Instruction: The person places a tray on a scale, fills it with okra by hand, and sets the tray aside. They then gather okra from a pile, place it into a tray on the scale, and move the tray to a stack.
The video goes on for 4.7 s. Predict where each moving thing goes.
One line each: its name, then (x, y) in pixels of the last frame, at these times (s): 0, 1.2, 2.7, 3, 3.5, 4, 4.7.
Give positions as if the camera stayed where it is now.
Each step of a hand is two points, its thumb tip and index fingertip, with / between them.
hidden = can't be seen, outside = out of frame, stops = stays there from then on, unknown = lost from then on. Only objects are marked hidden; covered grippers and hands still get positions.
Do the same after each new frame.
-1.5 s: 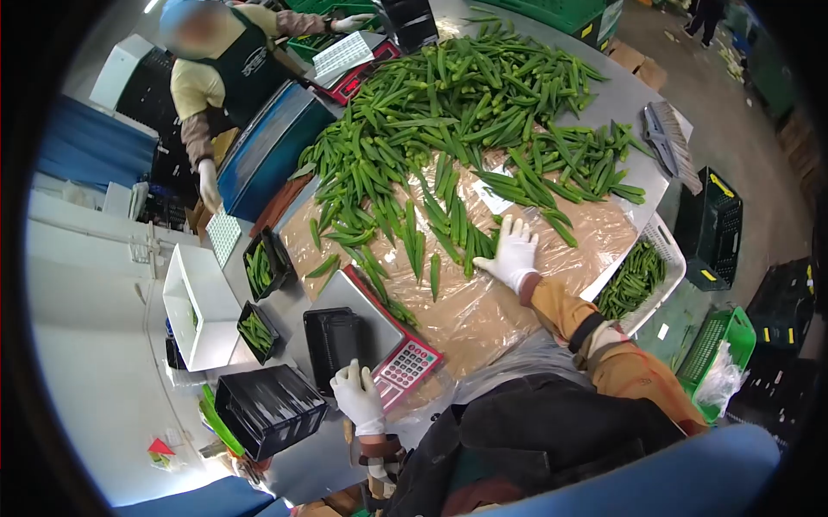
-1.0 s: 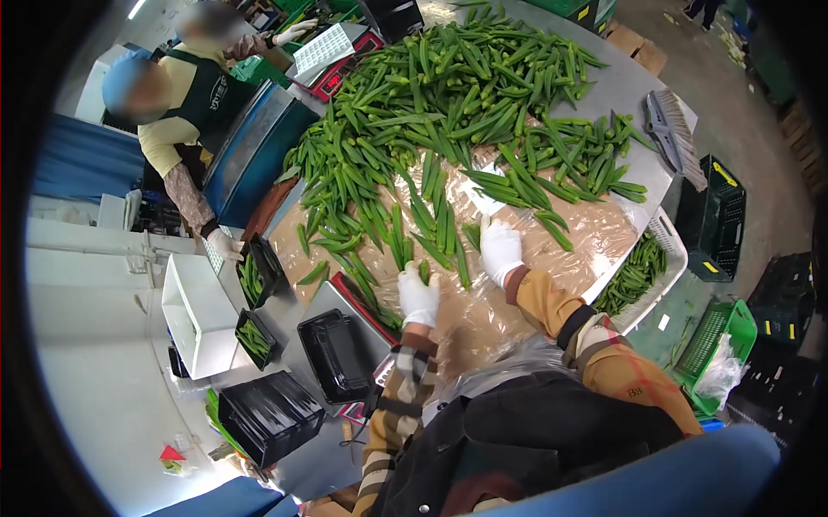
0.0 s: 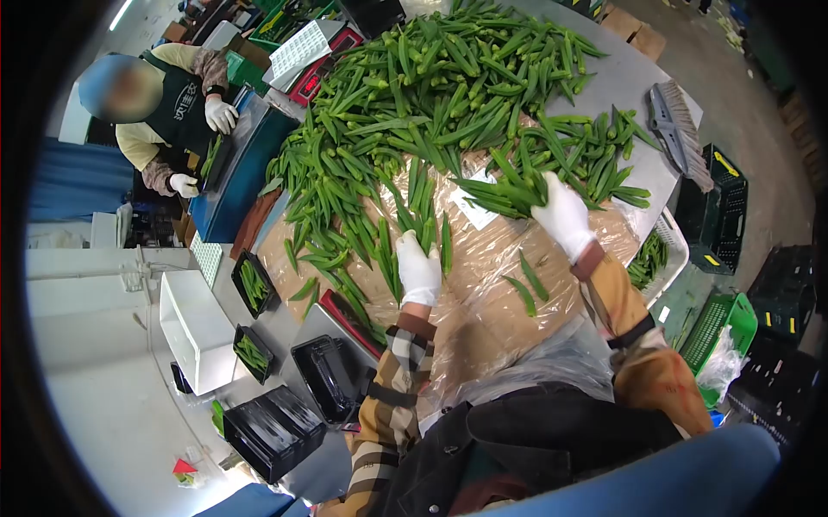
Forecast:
bunch of green okra: (419, 233) (480, 279) (329, 376) stops
green okra pod: hidden hidden (484, 346) (508, 344) (510, 345) (508, 346) (486, 374)
left hand: (435, 248)/(418, 235) (468, 298)/(449, 280) (295, 436)/(291, 422) (316, 441)/(315, 431) (316, 422)/(308, 420) (261, 420)/(262, 416) (312, 439)/(311, 436)
right hand: (533, 206)/(542, 179) (523, 292)/(529, 261) (461, 321)/(452, 316) (493, 321)/(485, 314) (494, 320)/(484, 314) (489, 320)/(481, 317) (458, 342)/(449, 347)

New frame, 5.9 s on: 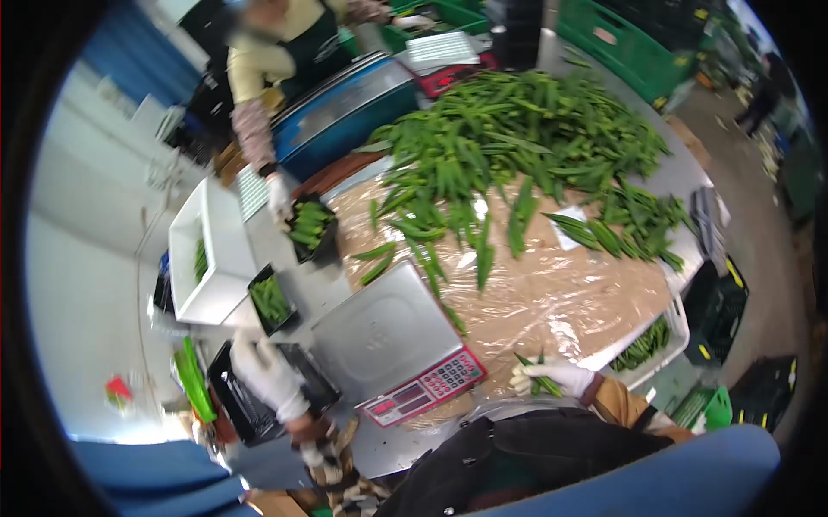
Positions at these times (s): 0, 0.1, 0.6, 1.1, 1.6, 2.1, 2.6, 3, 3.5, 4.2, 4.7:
black plastic tray: hidden hidden (204, 391) (369, 340) (370, 344) (370, 344) (370, 344) (370, 344) (370, 344) (370, 344) (362, 343)
bunch of green okra: hidden hidden (600, 236) (585, 232) (585, 229) (569, 215) (573, 230) (553, 275) (395, 330) (364, 343) (364, 343)
green okra pod: (541, 380) (543, 373) (581, 324) hidden hidden hidden hidden hidden hidden hidden hidden
left hand: (265, 341)/(247, 330) (255, 367)/(237, 360) (222, 385)/(225, 388) (422, 343)/(410, 328) (494, 261)/(474, 238) (502, 241)/(485, 218) (522, 235)/(508, 217) (539, 270)/(524, 253) (395, 322)/(382, 300) (318, 413)/(322, 403) (348, 392)/(348, 386)
right hand: (525, 371)/(515, 374) (525, 360)/(517, 365) (572, 317)/(569, 312) (604, 252)/(610, 230) (597, 252)/(601, 234) (579, 223)/(584, 214) (577, 232)/(578, 221) (573, 271)/(561, 264) (409, 324)/(396, 318) (553, 318)/(543, 319) (551, 316)/(543, 318)

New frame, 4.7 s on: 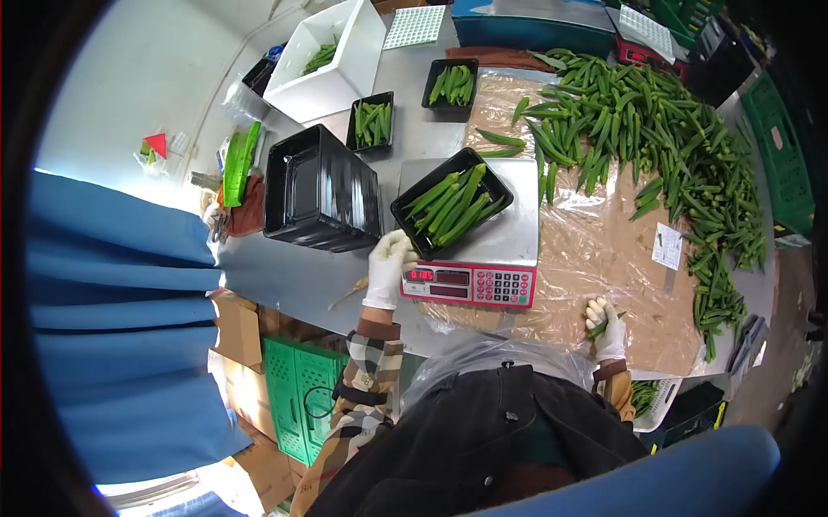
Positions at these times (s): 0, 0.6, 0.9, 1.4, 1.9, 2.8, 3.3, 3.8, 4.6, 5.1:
black plastic tray: (452, 203) (444, 98) outside outside outside outside outside outside outside hidden
black plastic tray: hidden hidden hidden hidden hidden (519, 193) (560, 219) (564, 214) (463, 193) (461, 205)
bunch of green okra: (453, 204) (444, 97) (451, 74) (451, 74) (451, 74) (451, 74) (451, 74) (451, 74) hidden hidden
left hand: (405, 239)/(407, 234) (434, 124)/(437, 123) (448, 114)/(442, 105) (332, 159)/(324, 144) (477, 229)/(476, 213) (569, 209)/(573, 195) (559, 228)/(568, 207) (606, 240)/(597, 220) (509, 232)/(518, 205) (588, 317)/(605, 289)
right hand: (608, 303)/(599, 300) (608, 302)/(600, 302) (606, 303)/(597, 304) (608, 303)/(598, 302) (621, 300)/(611, 298) (728, 259)/(730, 254) (716, 209)/(716, 200) (704, 217)/(714, 209) (654, 280)/(656, 261) (659, 324)/(672, 303)

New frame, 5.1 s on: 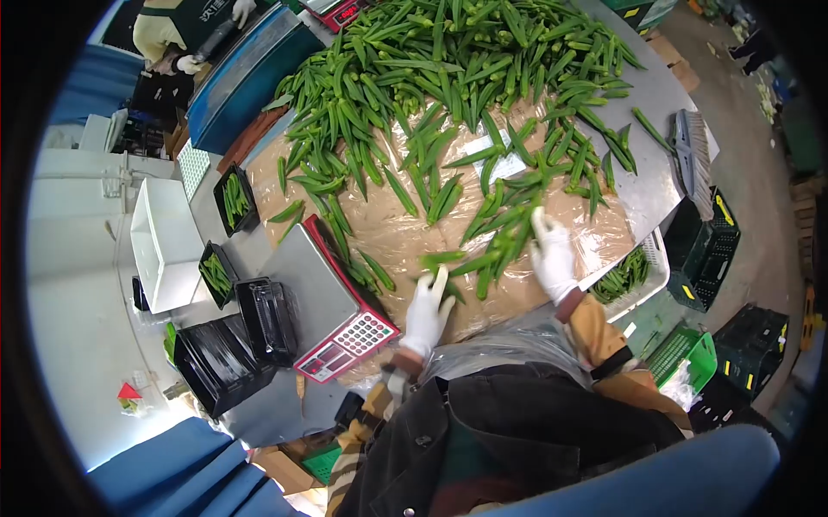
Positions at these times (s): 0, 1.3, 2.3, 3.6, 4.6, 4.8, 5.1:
bunch of green okra: (485, 252) (485, 252) (472, 254) (477, 264) (449, 285) (395, 309) (269, 336)
left hand: (450, 302)/(443, 268) (421, 259)/(408, 255) (445, 265)/(447, 247) (461, 285)/(445, 262) (453, 308)/(443, 277) (392, 330)/(380, 297) (246, 345)/(255, 327)
right hand: (539, 243)/(535, 213) (538, 191)/(531, 182) (508, 228)/(513, 216) (501, 264)/(500, 248) (458, 274)/(448, 268) (394, 296)/(383, 294) (249, 325)/(246, 329)

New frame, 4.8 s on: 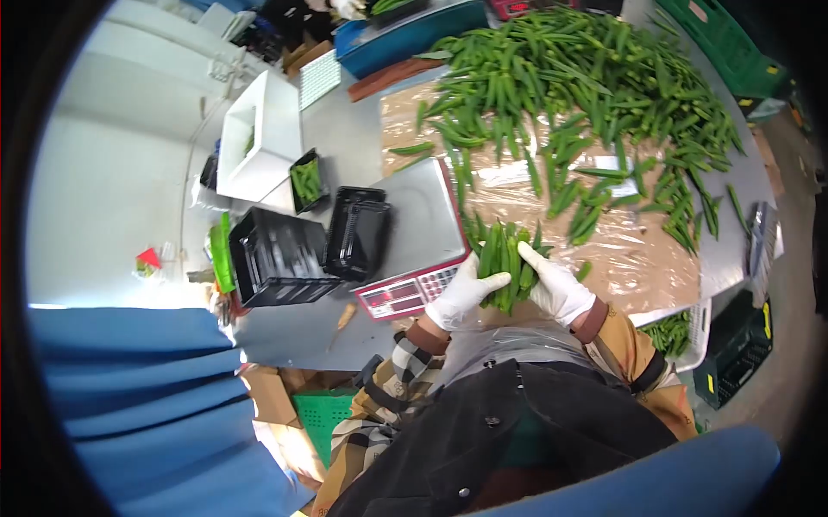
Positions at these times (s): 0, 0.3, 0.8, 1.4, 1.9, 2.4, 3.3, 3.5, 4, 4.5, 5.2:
black plastic tray: (358, 234) (358, 234) (358, 234) (358, 234) (358, 234) (358, 234) (358, 234) (358, 234) (358, 234) (358, 234) (357, 192)
bunch of green okra: (505, 264) (364, 243) (354, 237) (354, 237) (354, 237) (354, 237) (354, 237) (354, 237) (354, 237) (354, 237) (360, 194)
green okra pod: (582, 273) (582, 273) (582, 273) (585, 272) (615, 279) hidden hidden hidden hidden hidden hidden
left hand: (508, 274)/(502, 244) (349, 233)/(361, 224) (306, 268)/(309, 258) (325, 274)/(325, 272) (346, 253)/(335, 256) (543, 336)/(548, 305) (475, 320)/(472, 305) (457, 321)/(456, 309) (440, 325)/(438, 314) (439, 319)/(436, 312) (343, 223)/(339, 219)
right hand: (519, 245)/(505, 243) (365, 215)/(354, 221) (574, 245)/(567, 237) (569, 290)/(579, 291) (599, 296)/(600, 300) (700, 366)/(702, 361) (566, 236)/(577, 238) (465, 244)/(470, 240) (468, 260)/(468, 259) (548, 283)/(544, 286) (550, 277)/(545, 286)

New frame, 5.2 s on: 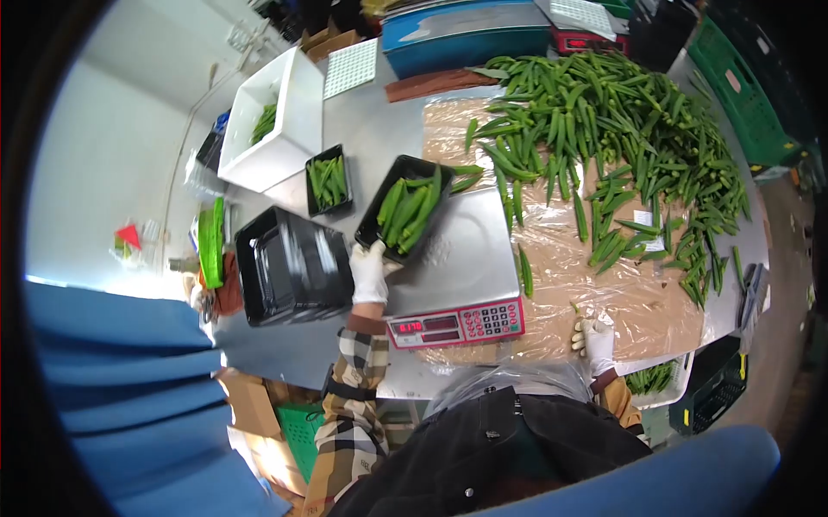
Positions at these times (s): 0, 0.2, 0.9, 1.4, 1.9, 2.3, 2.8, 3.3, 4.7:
black plastic tray: (405, 209) (390, 152) (522, 3) stops
black plastic tray: hidden hidden hidden (250, 259) (461, 260) (518, 260) (495, 225) (416, 276) (416, 276)
bunch of green okra: (408, 212) (387, 156) (462, 7) (462, 7) (462, 7) (462, 7) (462, 7) (462, 7) hidden
left hand: (382, 242)/(377, 236) (371, 185)/(367, 184) (297, 252)/(274, 240) (261, 269)/(263, 275) (457, 307)/(454, 295) (549, 286)/(551, 267) (511, 276)/(513, 230) (493, 170)/(480, 166) (598, 307)/(605, 281)
right hand: (584, 320)/(578, 329) (583, 319)/(578, 327) (523, 284)/(534, 273) (555, 304)/(560, 291) (694, 298)/(710, 299) (662, 237)/(682, 223) (675, 195)/(678, 181) (692, 122)/(702, 129) (660, 274)/(673, 244)

